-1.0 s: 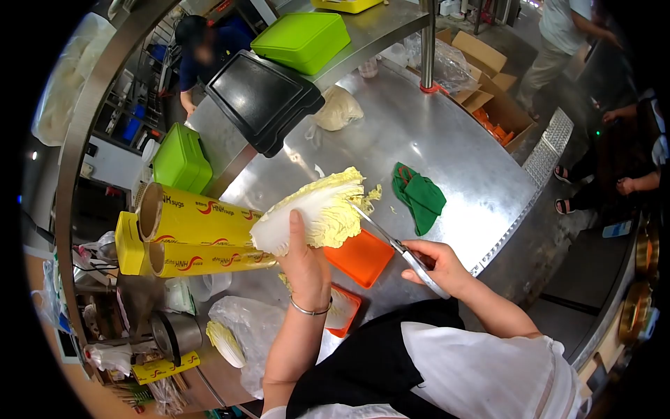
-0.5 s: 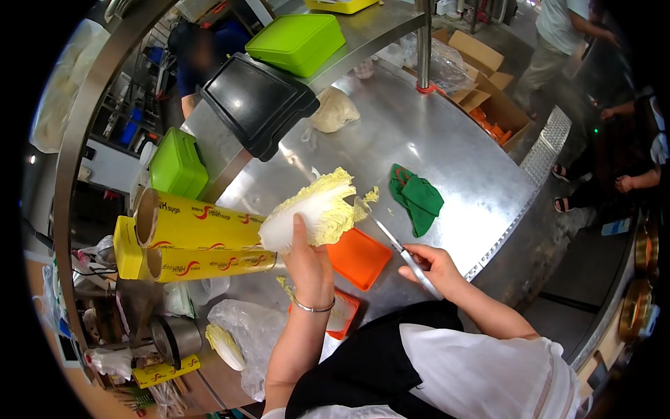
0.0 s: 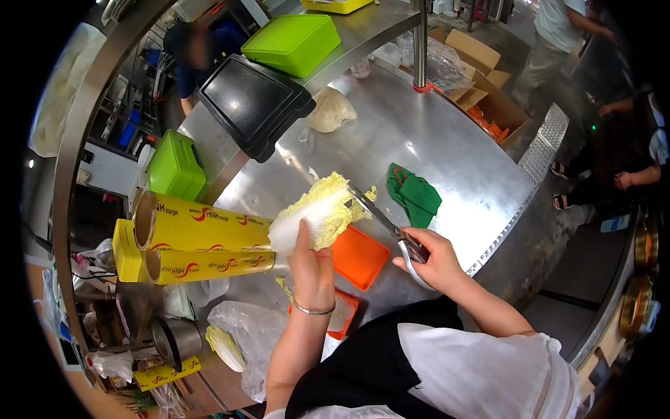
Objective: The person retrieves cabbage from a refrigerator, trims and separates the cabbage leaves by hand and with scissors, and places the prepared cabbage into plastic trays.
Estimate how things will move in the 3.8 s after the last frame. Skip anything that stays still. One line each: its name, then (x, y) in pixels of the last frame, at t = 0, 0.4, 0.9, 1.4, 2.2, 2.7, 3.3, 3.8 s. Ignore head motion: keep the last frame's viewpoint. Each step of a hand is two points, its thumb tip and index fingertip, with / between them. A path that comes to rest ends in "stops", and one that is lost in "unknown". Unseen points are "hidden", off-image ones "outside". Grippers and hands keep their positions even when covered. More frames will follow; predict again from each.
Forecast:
trimmed napa cabbage piece: (314, 216) (314, 224) (314, 234) (315, 244) (351, 253) (342, 258) (352, 261) (326, 290)
metal kitchen scissors: (399, 234) (383, 229) (384, 230) (406, 219) (408, 225) stops
orange plastic tray: (359, 258) (359, 258) (359, 258) (359, 258) (359, 258) (352, 253) (355, 259) (328, 288)
right hand: (396, 263)/(402, 230) (382, 258)/(390, 226) (382, 257)/(389, 228) (416, 237)/(419, 218) (360, 247)/(361, 243) (354, 259)/(355, 258) (361, 265)/(354, 244) (375, 267)/(362, 251)

